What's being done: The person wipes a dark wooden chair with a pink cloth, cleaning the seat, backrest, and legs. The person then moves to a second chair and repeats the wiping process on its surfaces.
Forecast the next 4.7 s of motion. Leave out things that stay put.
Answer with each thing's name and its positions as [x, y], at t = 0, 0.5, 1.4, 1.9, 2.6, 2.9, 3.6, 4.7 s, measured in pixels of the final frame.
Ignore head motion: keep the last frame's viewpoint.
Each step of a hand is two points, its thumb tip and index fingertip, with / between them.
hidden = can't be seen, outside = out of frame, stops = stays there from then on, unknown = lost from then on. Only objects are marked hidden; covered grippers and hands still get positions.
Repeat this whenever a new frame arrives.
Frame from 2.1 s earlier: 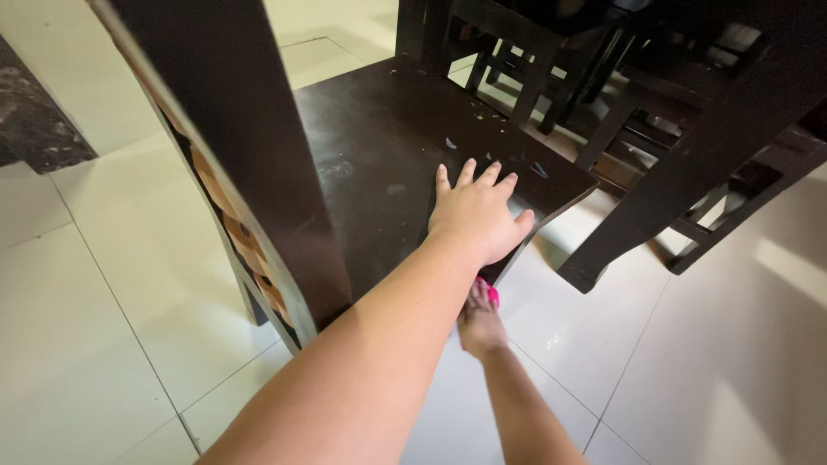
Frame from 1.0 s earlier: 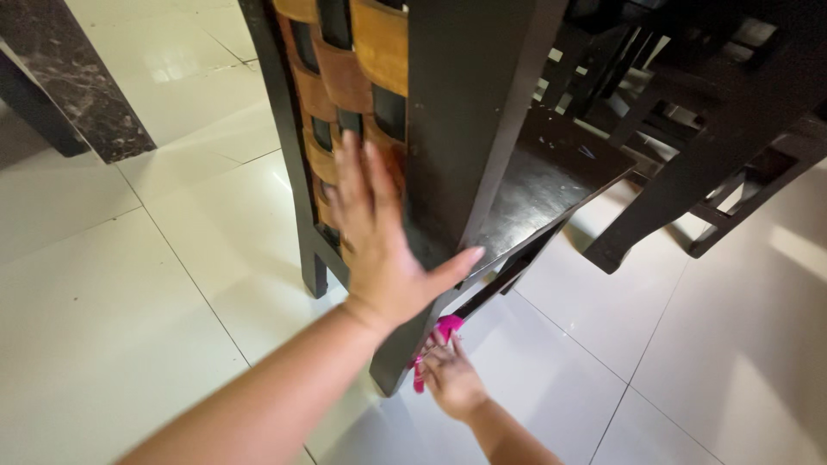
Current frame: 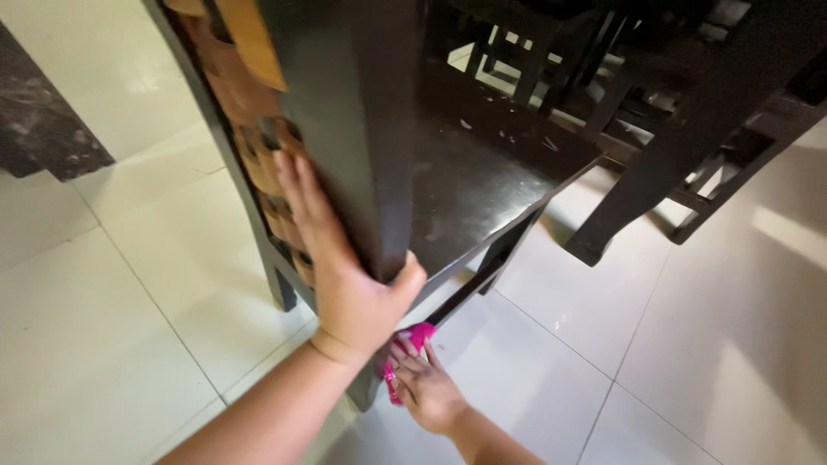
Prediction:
pink cloth: [408, 351] [481, 268] [388, 366] [407, 372] [469, 294] [477, 276] [458, 306] [555, 209]
left hand: [414, 243]/[295, 163] [404, 230]/[293, 158] [408, 248]/[275, 178] [405, 247]/[272, 181] [405, 249]/[279, 197] [406, 253]/[279, 201] [404, 261]/[298, 200] [403, 255]/[306, 174]
right hand: [405, 385]/[396, 374] [468, 281]/[466, 262] [403, 340]/[378, 354] [435, 346]/[409, 342] [465, 293]/[466, 273] [480, 274]/[501, 264] [470, 296]/[459, 298] [559, 204]/[546, 195]

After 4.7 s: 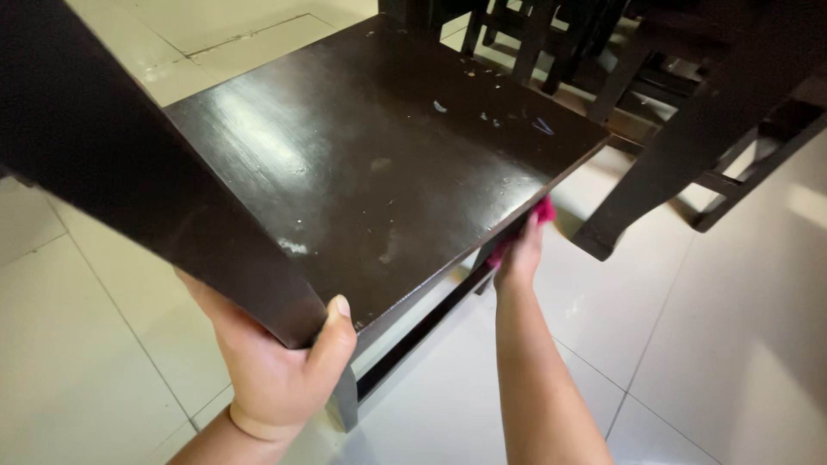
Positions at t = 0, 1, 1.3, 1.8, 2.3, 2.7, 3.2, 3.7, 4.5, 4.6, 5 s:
pink cloth: [532, 220] [351, 416] [356, 445] [348, 445] [352, 439] [431, 385] [467, 241] [512, 189] [532, 303] [542, 434] hidden
left hand: [339, 315]/[213, 244] [354, 346]/[170, 292] [356, 340]/[175, 281] [344, 324]/[171, 270] [349, 321]/[181, 267] [337, 352]/[174, 292] [323, 399]/[159, 296] [250, 396]/[134, 289] [238, 429]/[253, 375] outside/[231, 435] unknown
right hand: [536, 215]/[523, 204] outside/[327, 424] outside/[362, 433] [369, 410]/[356, 404] [367, 412]/[356, 404] [478, 384]/[450, 363] [485, 282]/[455, 267] [482, 204]/[476, 167] [528, 330]/[537, 341] [532, 400]/[528, 447] unknown

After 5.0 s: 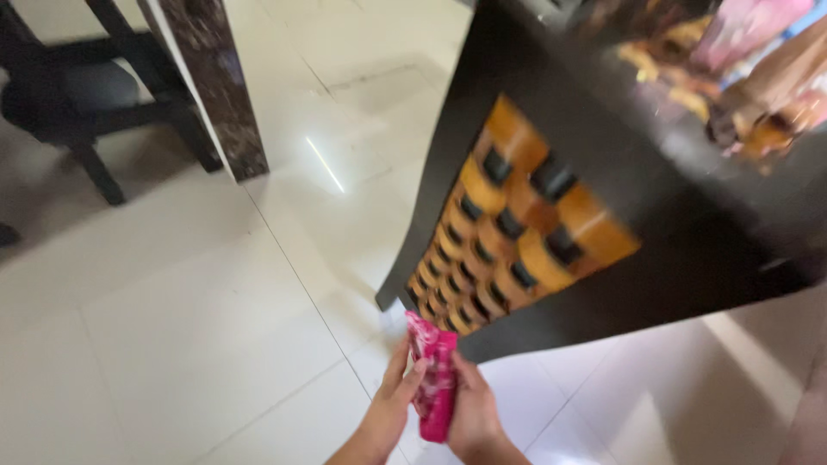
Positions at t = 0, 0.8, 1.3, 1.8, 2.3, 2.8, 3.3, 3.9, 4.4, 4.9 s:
pink cloth: [434, 375] [545, 95] [432, 51] [390, 76] [385, 88] [464, 123] [519, 132] [541, 182] [499, 243] [474, 269]
left hand: [422, 362]/[412, 334] [529, 211]/[570, 100] [416, 69]/[458, 15] [379, 87]/[399, 84] [392, 70]/[397, 96] [474, 112]/[479, 126] [540, 121]/[536, 136] [557, 179]/[551, 187] [521, 242]/[512, 279] [487, 272]/[452, 282]
right hand: [458, 354]/[434, 348] [632, 231]/[643, 193] [562, 193]/[589, 152] [441, 60]/[467, 69] [502, 57]/[517, 102] [516, 117]/[542, 159] [512, 60]/[542, 97] [526, 116]/[563, 142] [564, 177]/[580, 202] [573, 178]/[584, 201]

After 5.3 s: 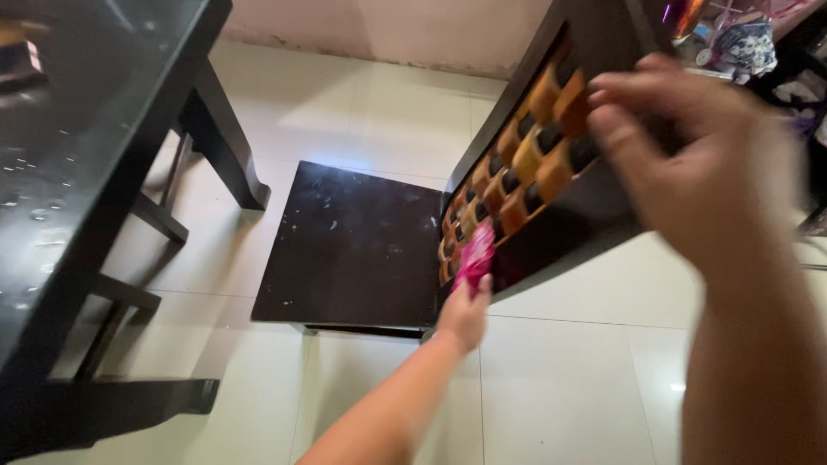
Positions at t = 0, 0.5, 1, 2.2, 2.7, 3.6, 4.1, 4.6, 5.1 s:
pink cloth: [476, 258] [429, 274] [342, 211] [414, 221] [452, 259] [439, 242] [370, 223] [496, 250] [465, 254]
left hand: [486, 279]/[484, 285] [447, 298]/[451, 267] [367, 238]/[374, 201] [438, 255]/[442, 218] [465, 283]/[478, 257] [337, 246]/[340, 229] [336, 234]/[322, 213] [411, 222]/[396, 194] [422, 210]/[408, 176]
right hand: [611, 124]/[621, 94] [604, 201]/[674, 168] [545, 229]/[581, 202] [548, 233]/[583, 210] [538, 229]/[572, 210] [430, 267]/[433, 232] [377, 242]/[351, 219] [501, 274]/[479, 253] [484, 278]/[466, 257]

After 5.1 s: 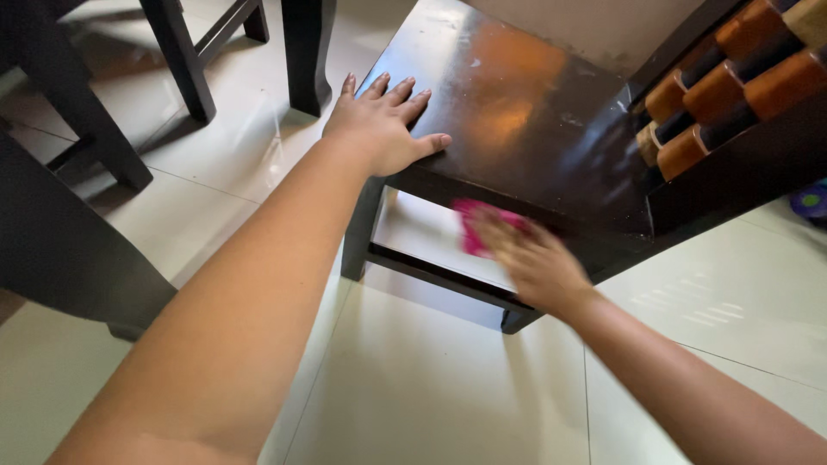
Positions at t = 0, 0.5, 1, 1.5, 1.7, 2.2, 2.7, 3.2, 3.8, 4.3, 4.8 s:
pink cloth: [488, 227] [436, 208] [393, 237] [396, 262] [451, 273] [435, 261] [527, 306] [527, 293] [645, 226] [484, 288] [500, 264]
left hand: [443, 141]/[423, 89] [440, 141]/[420, 90] [451, 147]/[429, 98] [456, 145]/[432, 94] [454, 145]/[431, 91] [464, 137]/[431, 100] [467, 138]/[437, 93] [458, 132]/[432, 82] [423, 132]/[394, 70] [442, 138]/[410, 82] [465, 146]/[430, 97]
right hand: [515, 265]/[490, 232] [435, 255]/[423, 203] [376, 258]/[358, 234] [400, 283]/[376, 265] [445, 285]/[426, 260] [436, 261]/[421, 240] [542, 301]/[545, 287] [560, 266]/[546, 260] [615, 235]/[655, 221] [538, 290]/[510, 264] [519, 294]/[514, 284]

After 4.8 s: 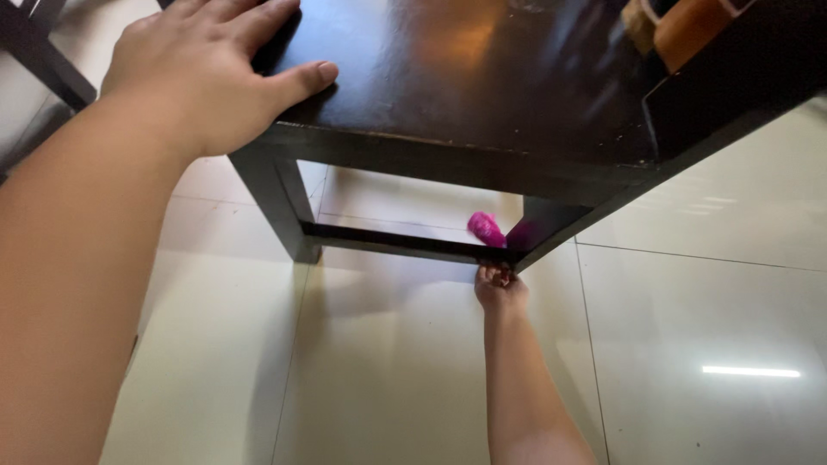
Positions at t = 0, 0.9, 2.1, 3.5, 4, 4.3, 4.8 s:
pink cloth: [488, 232] [448, 259] [353, 252] [496, 303] [536, 248] [544, 240] [488, 261]
left hand: [329, 71]/[280, 1] [309, 85]/[274, 6] [304, 97]/[279, 23] [522, 333]/[505, 288] [532, 251]/[523, 222] [535, 281]/[549, 239] [487, 286]/[497, 256]
right hand: [512, 267]/[506, 256] [415, 270]/[427, 235] [323, 267]/[330, 234] [549, 275]/[490, 268] [658, 252]/[640, 229] [674, 246]/[654, 225] [500, 289]/[488, 268]

